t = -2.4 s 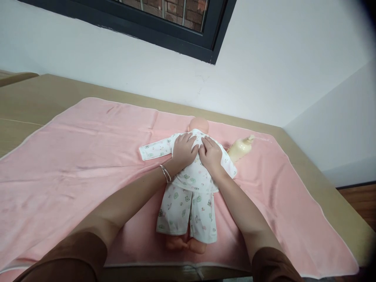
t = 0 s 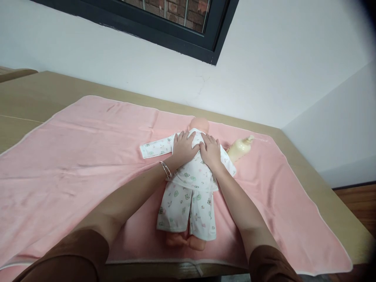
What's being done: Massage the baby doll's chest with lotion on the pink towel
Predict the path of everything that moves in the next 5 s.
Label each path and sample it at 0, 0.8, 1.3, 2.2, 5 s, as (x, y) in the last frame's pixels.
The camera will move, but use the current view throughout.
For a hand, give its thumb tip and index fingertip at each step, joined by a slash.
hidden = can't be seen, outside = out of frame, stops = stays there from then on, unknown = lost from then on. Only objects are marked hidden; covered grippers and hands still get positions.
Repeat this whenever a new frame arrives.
left hand: (197, 144)/(195, 133) (190, 140)/(188, 130) (190, 139)/(190, 131) (223, 171)/(223, 163) unknown
right hand: (202, 142)/(201, 134) (197, 145)/(196, 136) (195, 147)/(194, 135) (233, 144)/(231, 128) (181, 261)/(181, 191)

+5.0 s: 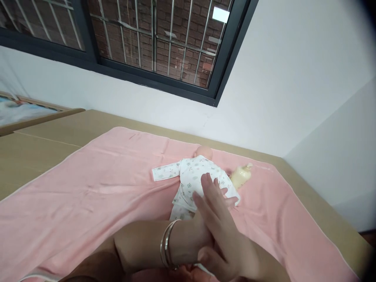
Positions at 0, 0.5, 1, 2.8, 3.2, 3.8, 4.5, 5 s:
baby doll in white patterned pajamas: (193, 196) (193, 196) (193, 196) (193, 196) (193, 196) (198, 204) stops
right hand: (192, 260)/(194, 197) (215, 224)/(208, 181) (181, 247)/(181, 202) (193, 247)/(175, 217) (206, 189)/(196, 169) (199, 170)/(196, 162) (201, 169)/(206, 162) (204, 167)/(209, 161)

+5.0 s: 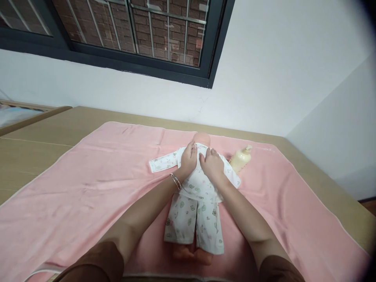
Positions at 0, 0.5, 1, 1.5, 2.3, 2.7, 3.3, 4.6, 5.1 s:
left hand: (195, 147)/(196, 142) (197, 150)/(198, 145) (198, 152)/(196, 146) (200, 152)/(197, 146) (198, 153)/(197, 152) (198, 152)/(198, 147) stops
right hand: (201, 155)/(206, 148) (200, 154)/(204, 146) (202, 152)/(206, 147) (204, 152)/(206, 147) (204, 153)/(205, 157) (204, 153)/(204, 147) (204, 153)/(204, 147) (206, 154)/(205, 152) (206, 154)/(205, 148)

